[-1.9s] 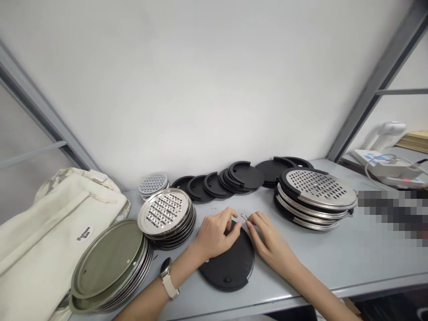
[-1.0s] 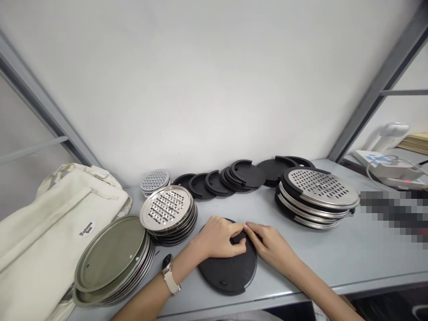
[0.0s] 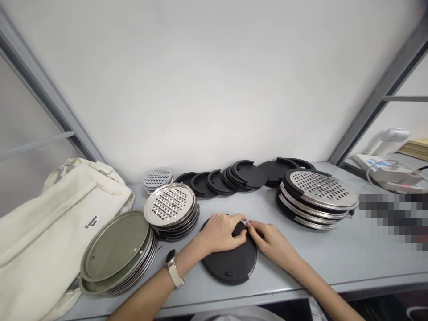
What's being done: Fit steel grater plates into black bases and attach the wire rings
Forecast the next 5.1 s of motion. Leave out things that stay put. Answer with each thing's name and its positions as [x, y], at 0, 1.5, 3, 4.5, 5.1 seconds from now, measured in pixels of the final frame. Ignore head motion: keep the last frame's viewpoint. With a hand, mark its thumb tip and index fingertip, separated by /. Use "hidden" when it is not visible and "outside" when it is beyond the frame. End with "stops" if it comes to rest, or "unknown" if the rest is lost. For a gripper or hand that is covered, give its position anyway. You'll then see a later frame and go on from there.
right hand: [247, 226]/[251, 240] [248, 224]/[254, 240] [247, 223]/[257, 236] [248, 224]/[260, 237] [249, 224]/[262, 235]

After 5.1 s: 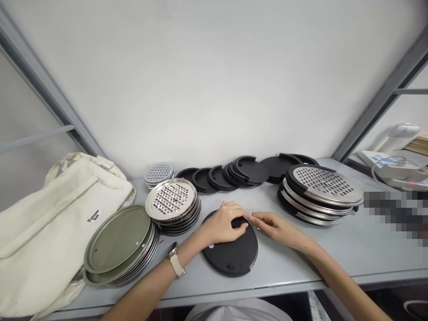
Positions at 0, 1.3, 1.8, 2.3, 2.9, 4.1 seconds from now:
left hand: [246, 224]/[253, 222] [248, 226]/[256, 222] [249, 226]/[256, 221] [249, 227]/[257, 219] [244, 223]/[243, 214] [246, 222]/[252, 214]
right hand: [250, 218]/[263, 229] [252, 218]/[264, 230] [253, 219]/[265, 231] [253, 217]/[266, 230] [257, 210]/[262, 223] [249, 218]/[254, 231]

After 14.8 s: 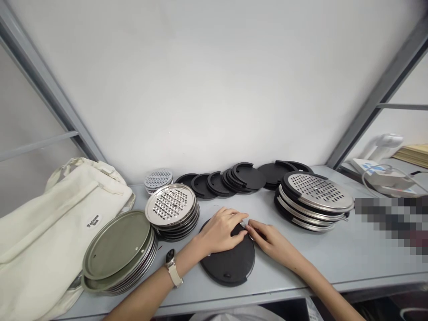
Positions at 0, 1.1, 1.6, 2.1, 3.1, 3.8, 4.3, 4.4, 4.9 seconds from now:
left hand: [245, 233]/[250, 217] [247, 234]/[248, 227] [247, 234]/[249, 229] [247, 234]/[249, 227] [247, 236]/[250, 226] [247, 236]/[251, 228] [246, 236]/[249, 226] [246, 236]/[249, 227] [246, 236]/[247, 229]

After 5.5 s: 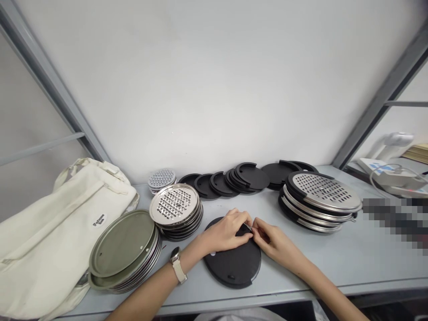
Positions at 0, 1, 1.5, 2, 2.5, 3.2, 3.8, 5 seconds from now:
small wire ring: [251, 227] [250, 227] [249, 226] [249, 226] [250, 228] [258, 221] [248, 223] [248, 228]
left hand: [250, 237]/[252, 230] [247, 238]/[240, 237] [249, 238]/[249, 226] [248, 238]/[247, 229] [248, 238]/[247, 231] [243, 234]/[247, 230] [245, 233]/[241, 230] [247, 238]/[245, 229]
right hand: [252, 232]/[256, 238] [251, 229]/[257, 238] [251, 231]/[255, 240] [251, 231]/[259, 241] [251, 230]/[261, 240] [258, 221]/[268, 233] [249, 223]/[257, 234] [252, 234]/[258, 243]

